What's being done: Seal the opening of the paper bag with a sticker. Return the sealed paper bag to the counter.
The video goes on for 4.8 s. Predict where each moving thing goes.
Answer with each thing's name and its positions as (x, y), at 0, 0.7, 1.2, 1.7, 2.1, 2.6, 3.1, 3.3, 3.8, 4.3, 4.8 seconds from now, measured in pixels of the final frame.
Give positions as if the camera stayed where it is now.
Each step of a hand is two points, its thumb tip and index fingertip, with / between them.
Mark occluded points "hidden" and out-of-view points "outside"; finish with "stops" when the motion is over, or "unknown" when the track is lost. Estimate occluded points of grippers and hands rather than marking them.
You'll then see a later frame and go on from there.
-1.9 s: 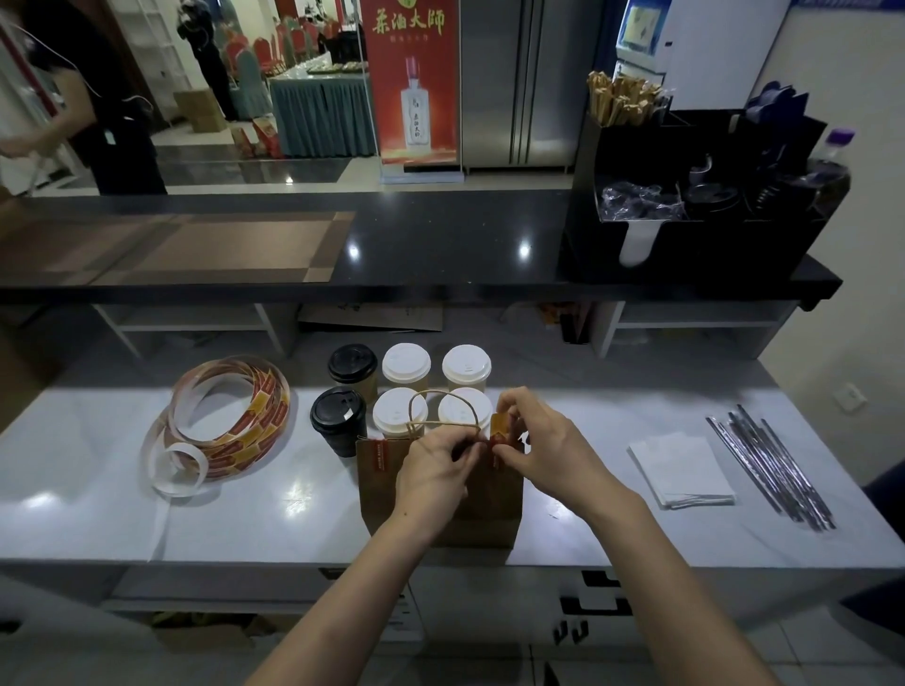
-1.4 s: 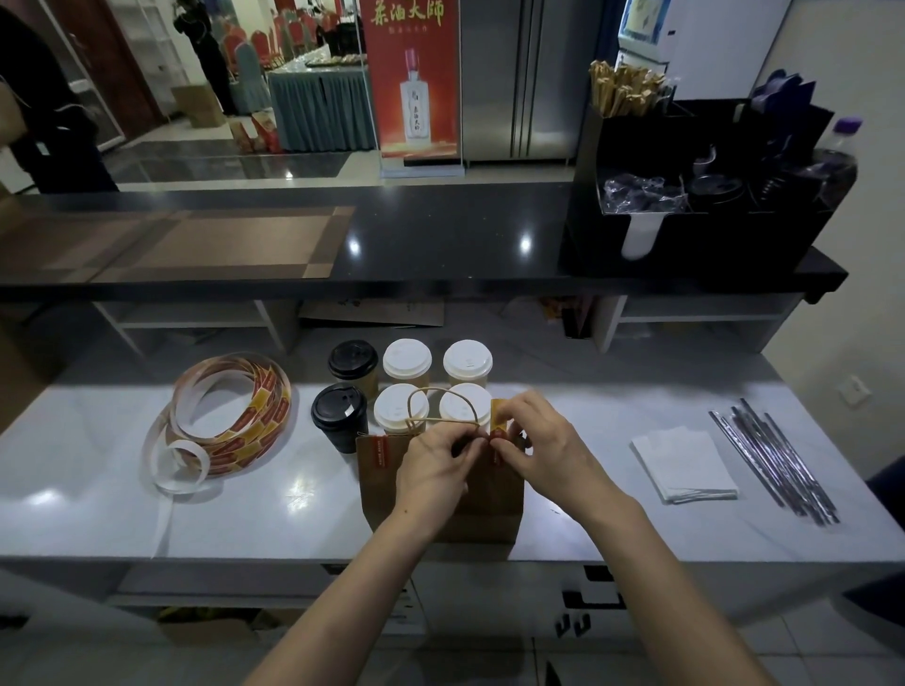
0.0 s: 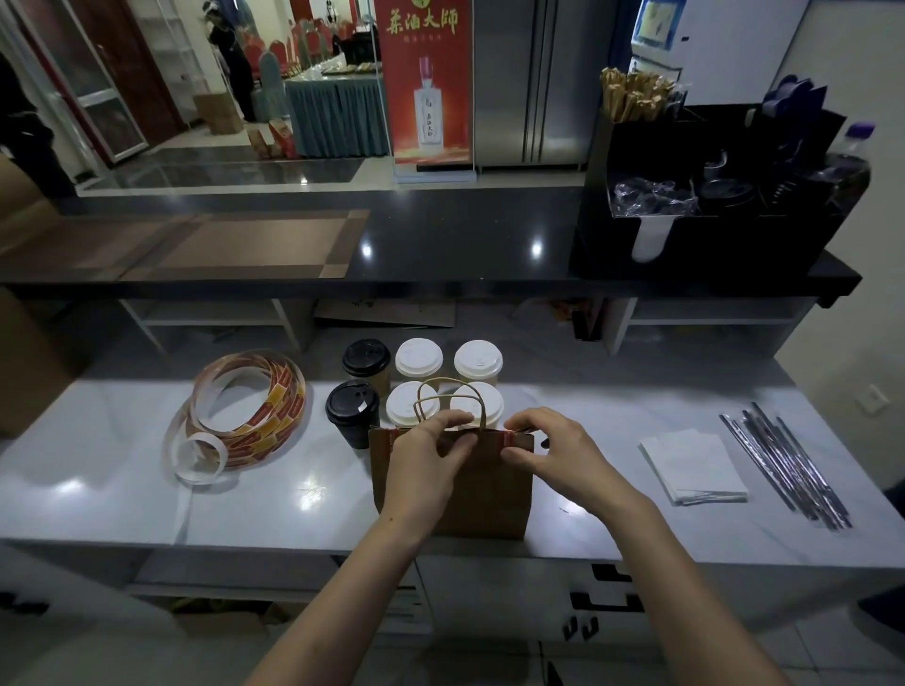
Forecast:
red and yellow sticker: (508, 441) (504, 445) (506, 426) (362, 335) (162, 269) (15, 228) outside (19, 185) (30, 148) outside outside
brown paper bag with red stickers: (455, 485) (454, 484) (458, 476) (335, 399) (162, 358) (39, 339) (56, 313) (66, 296) (67, 245) (37, 200) (21, 198)
left hand: (472, 434)/(470, 416) (378, 431)/(385, 417) (369, 412)/(376, 412) (187, 330)/(199, 332) outside outside outside outside outside outside outside
right hand: (505, 451)/(506, 435) (513, 444)/(512, 438) (523, 424)/(520, 422) (374, 332)/(368, 327) (145, 248)/(139, 253) outside outside outside (31, 172)/(35, 159) outside outside

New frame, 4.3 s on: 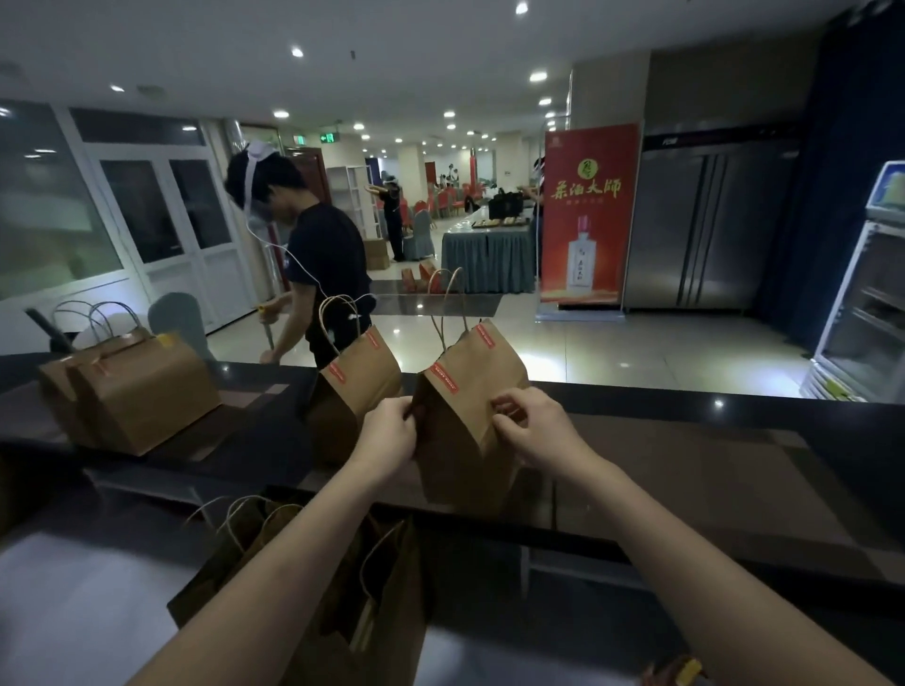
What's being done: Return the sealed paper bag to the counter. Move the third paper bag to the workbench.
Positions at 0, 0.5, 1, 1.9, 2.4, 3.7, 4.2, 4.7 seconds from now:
red and yellow sticker: (485, 335) (436, 330) (419, 344) stops
brown paper bag with red stickers: (471, 417) (434, 404) (425, 410) (411, 410) stops
brown paper bag: (379, 615) (379, 615) (379, 615) (379, 615) (379, 615) (381, 628) (392, 625) (427, 615)
left hand: (416, 406)/(434, 412) (380, 392)/(398, 393) (374, 406)/(384, 393) (348, 406)/(352, 397) (305, 444)/(311, 437) (336, 624)/(326, 643) (346, 617)/(333, 650) (361, 628)/(356, 635)
right hand: (491, 414)/(490, 401) (419, 424)/(440, 384) (410, 428)/(429, 394) (403, 432)/(418, 415) (401, 453)/(393, 451) (378, 529)/(384, 526) (415, 536)/(418, 540) (480, 540)/(483, 547)

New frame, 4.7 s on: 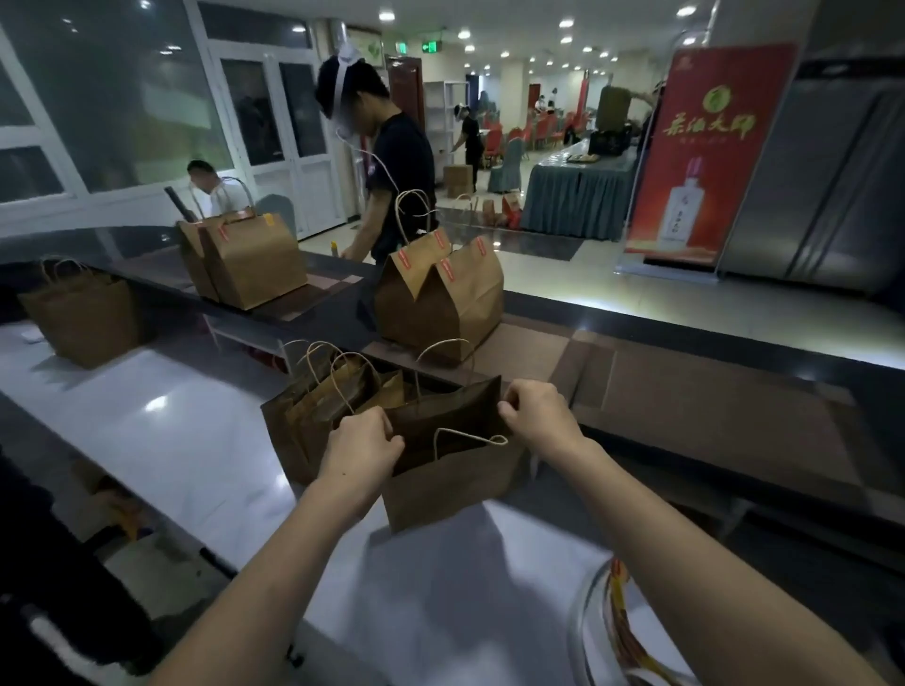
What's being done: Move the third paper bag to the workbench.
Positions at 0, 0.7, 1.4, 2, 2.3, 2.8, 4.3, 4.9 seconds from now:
brown paper bag: (450, 455) outside outside hidden hidden outside outside outside
left hand: (398, 435)/(394, 436) (511, 544)/(517, 515) outside outside outside outside outside outside
right hand: (501, 400)/(503, 406) (753, 623)/(766, 660) outside unknown

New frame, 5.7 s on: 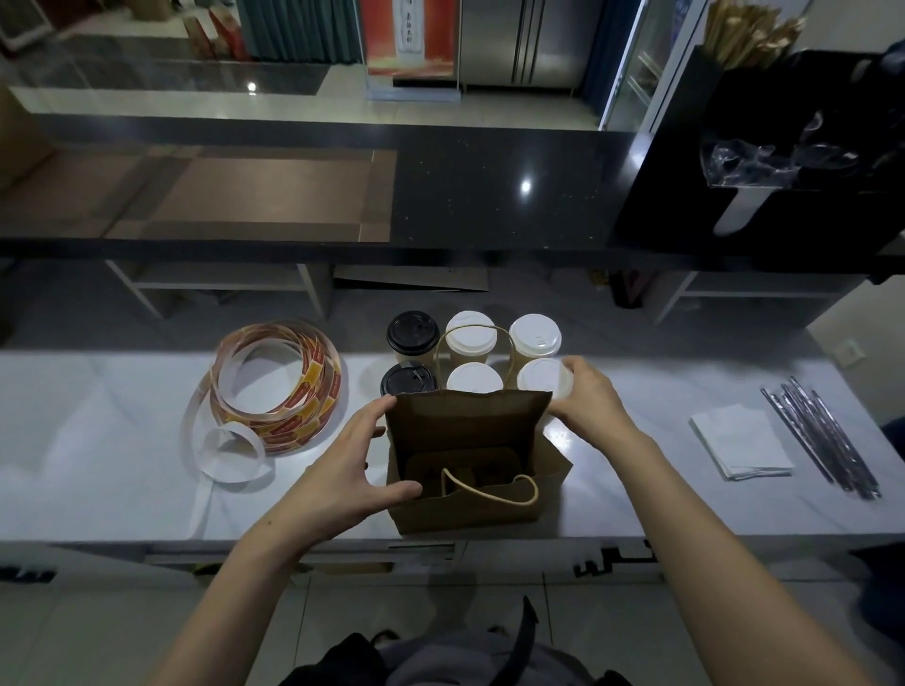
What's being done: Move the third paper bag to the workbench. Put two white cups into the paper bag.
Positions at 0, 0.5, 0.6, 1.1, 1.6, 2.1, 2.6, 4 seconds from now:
white cup with white lid: (544, 380) (563, 313) (563, 299) (548, 292) (452, 421) (440, 456) (428, 466) (430, 461)
left hand: (423, 485)/(398, 392) (430, 493)/(399, 392) (429, 494)/(400, 392) (429, 496)/(398, 391) (430, 500)/(399, 391) (432, 499)/(399, 390) (433, 500)/(399, 391) (445, 482)/(401, 387)
right hand: (537, 403)/(562, 367) (550, 321)/(589, 272) (553, 307)/(588, 254) (552, 303)/(572, 236) (446, 436)/(444, 367) (448, 485)/(437, 418) (441, 493)/(432, 438) (442, 469)/(429, 419)

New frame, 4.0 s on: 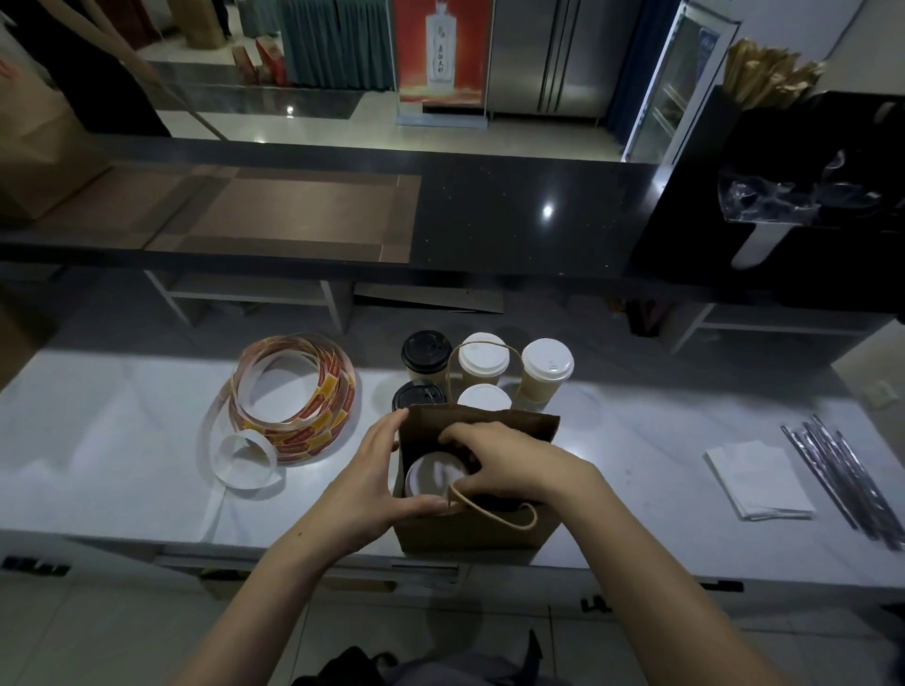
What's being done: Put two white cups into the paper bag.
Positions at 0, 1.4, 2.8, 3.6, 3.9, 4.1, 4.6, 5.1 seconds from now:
brown cup with white lid: (544, 369) (543, 367) (579, 314) (488, 436) (504, 452) (515, 461) (503, 469) (500, 481)
left hand: (449, 502)/(411, 404) (450, 505)/(412, 402) (460, 515)/(412, 397) (459, 517)/(408, 397) stops
right hand: (447, 488)/(437, 437) (538, 376)/(568, 345) (560, 326)/(613, 273) (480, 446)/(500, 389) (491, 467)/(512, 407) (506, 482)/(521, 426) (507, 492)/(507, 435) (513, 502)/(514, 455)

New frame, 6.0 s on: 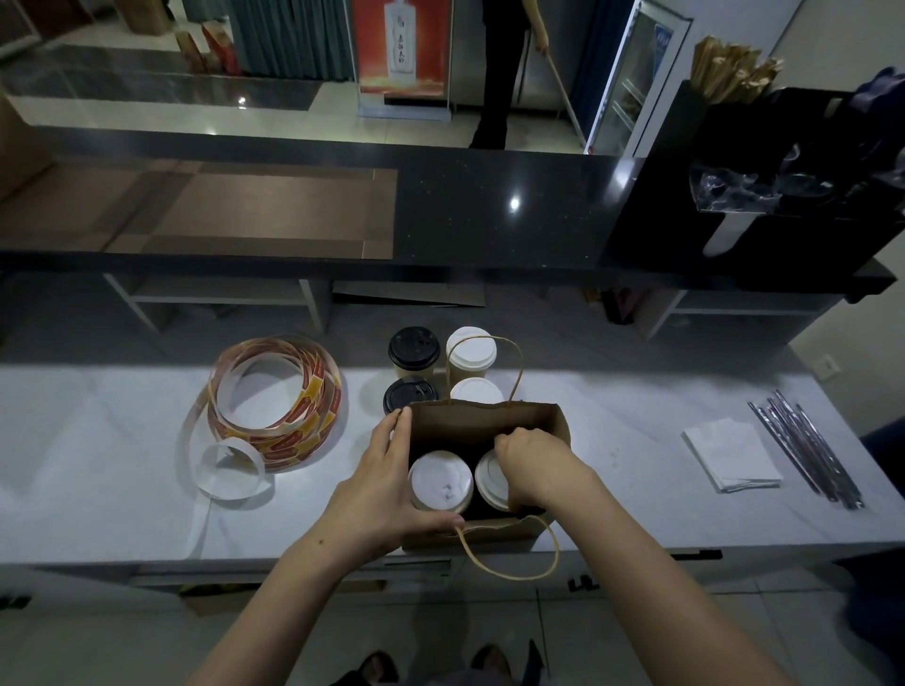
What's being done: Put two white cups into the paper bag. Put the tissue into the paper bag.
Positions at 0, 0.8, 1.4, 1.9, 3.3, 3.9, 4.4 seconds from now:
left hand: (465, 515)/(406, 398) (463, 512)/(407, 399) (445, 475)/(406, 400) (458, 364)/(454, 330) (734, 432)/(719, 429) (710, 472)/(711, 480) (705, 477)/(706, 478)
right hand: (519, 492)/(505, 454) (505, 503)/(502, 452) (505, 418)/(500, 409) (576, 393)/(570, 378) (764, 442)/(754, 432) (732, 485)/(728, 469) (725, 494)/(724, 471)

